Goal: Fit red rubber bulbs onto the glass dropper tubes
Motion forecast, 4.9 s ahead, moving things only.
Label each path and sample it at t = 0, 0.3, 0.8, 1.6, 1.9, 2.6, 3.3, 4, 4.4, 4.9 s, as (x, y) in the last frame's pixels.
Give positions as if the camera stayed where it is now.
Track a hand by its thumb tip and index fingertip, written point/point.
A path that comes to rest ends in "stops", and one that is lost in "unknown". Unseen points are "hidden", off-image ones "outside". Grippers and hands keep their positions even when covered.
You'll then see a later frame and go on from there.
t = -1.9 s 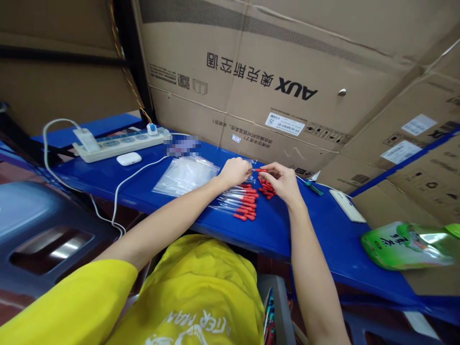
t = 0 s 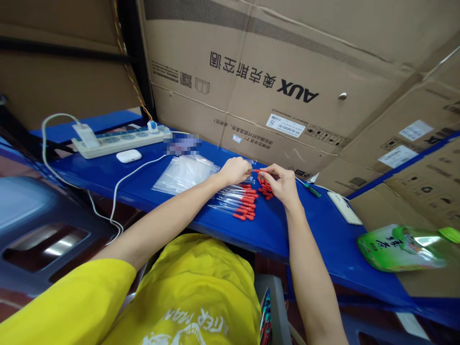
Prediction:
left hand: (248, 173)/(245, 176) (248, 173)/(246, 176) (247, 174)/(246, 176) (250, 175)/(248, 178) (249, 175)/(247, 178) (252, 176)/(248, 181) (232, 166)/(242, 161) (232, 154)/(237, 155) (241, 165)/(247, 164) (252, 174)/(255, 175)
right hand: (260, 173)/(259, 174) (259, 173)/(260, 173) (259, 173)/(260, 174) (261, 171)/(262, 171) (259, 173)/(260, 174) (258, 173)/(258, 174) (254, 173)/(254, 177) (251, 180)/(248, 181) (255, 184)/(253, 184) (260, 175)/(259, 175)

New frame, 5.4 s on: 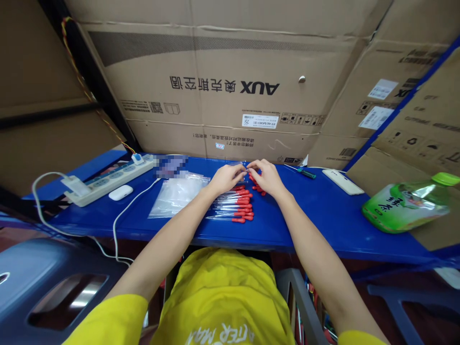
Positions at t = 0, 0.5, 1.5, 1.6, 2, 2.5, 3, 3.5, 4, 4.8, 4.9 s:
red rubber bulb: hidden hidden (261, 184) (261, 184) (256, 174) (249, 169) stops
right hand: (250, 170)/(246, 169) (250, 170)/(246, 169) (259, 193)/(261, 191) (260, 192)/(261, 191) (256, 177)/(256, 178) (247, 173)/(250, 170) stops

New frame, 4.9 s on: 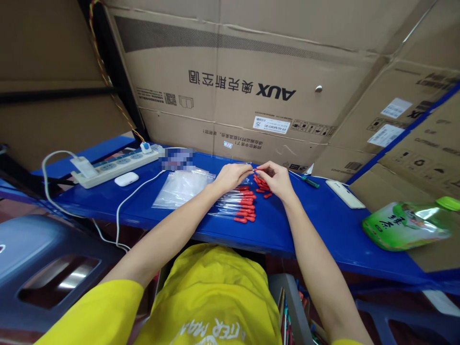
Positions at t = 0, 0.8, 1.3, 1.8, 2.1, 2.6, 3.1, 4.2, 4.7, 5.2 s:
red rubber bulb: (257, 171) (260, 169) (259, 170) (259, 169) (264, 165) (264, 165) (263, 167) (265, 170) (265, 169) (266, 166)
right hand: (255, 172)/(257, 171) (257, 170)/(259, 169) (257, 170)/(258, 169) (257, 172)/(258, 169) (264, 166)/(264, 164) (264, 165)/(265, 163) (260, 169)/(262, 167) (264, 170)/(265, 168) (263, 171)/(264, 169) (266, 166)/(267, 165)

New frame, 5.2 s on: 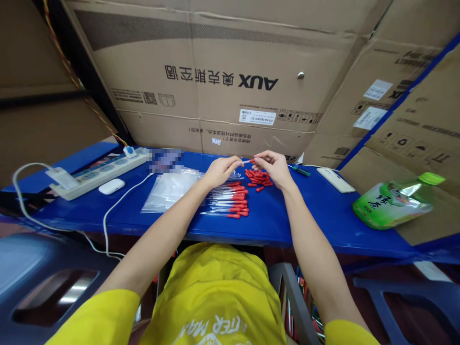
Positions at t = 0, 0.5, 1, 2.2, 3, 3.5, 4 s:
red rubber bulb: (254, 160) (253, 162) (252, 164) (250, 166) (249, 168) (239, 180) hidden
clear glass dropper tube: (243, 163) (243, 165) (242, 166) (241, 168) (239, 169) (227, 181) hidden
left hand: (241, 163)/(241, 168) (242, 164)/(241, 172) (242, 165)/(240, 173) (243, 166)/(236, 175) (242, 168)/(236, 174) (231, 171)/(232, 173) (232, 179)/(234, 177)
right hand: (254, 160)/(255, 159) (252, 161)/(254, 161) (251, 161)/(253, 162) (251, 168)/(254, 167) (249, 171)/(249, 168) (237, 180)/(236, 180) (250, 187)/(250, 185)

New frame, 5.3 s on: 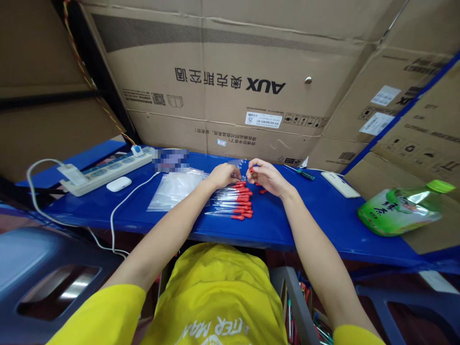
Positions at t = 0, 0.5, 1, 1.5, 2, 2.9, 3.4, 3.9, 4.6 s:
red rubber bulb: (252, 170) (251, 171) (256, 160) (254, 162) stops
clear glass dropper tube: (237, 178) (237, 176) (243, 161) (245, 161) (245, 164) stops
left hand: (237, 180)/(239, 179) (238, 177)/(237, 179) (242, 164)/(242, 164) (247, 163)/(248, 167) (246, 167)/(247, 169) stops
right hand: (252, 169)/(251, 168) (250, 169)/(250, 168) (255, 159)/(260, 161) (251, 163)/(254, 161) (251, 164)/(254, 162) (250, 165)/(254, 164) (249, 167)/(253, 165) (249, 168)/(252, 167) (253, 168)/(253, 164)

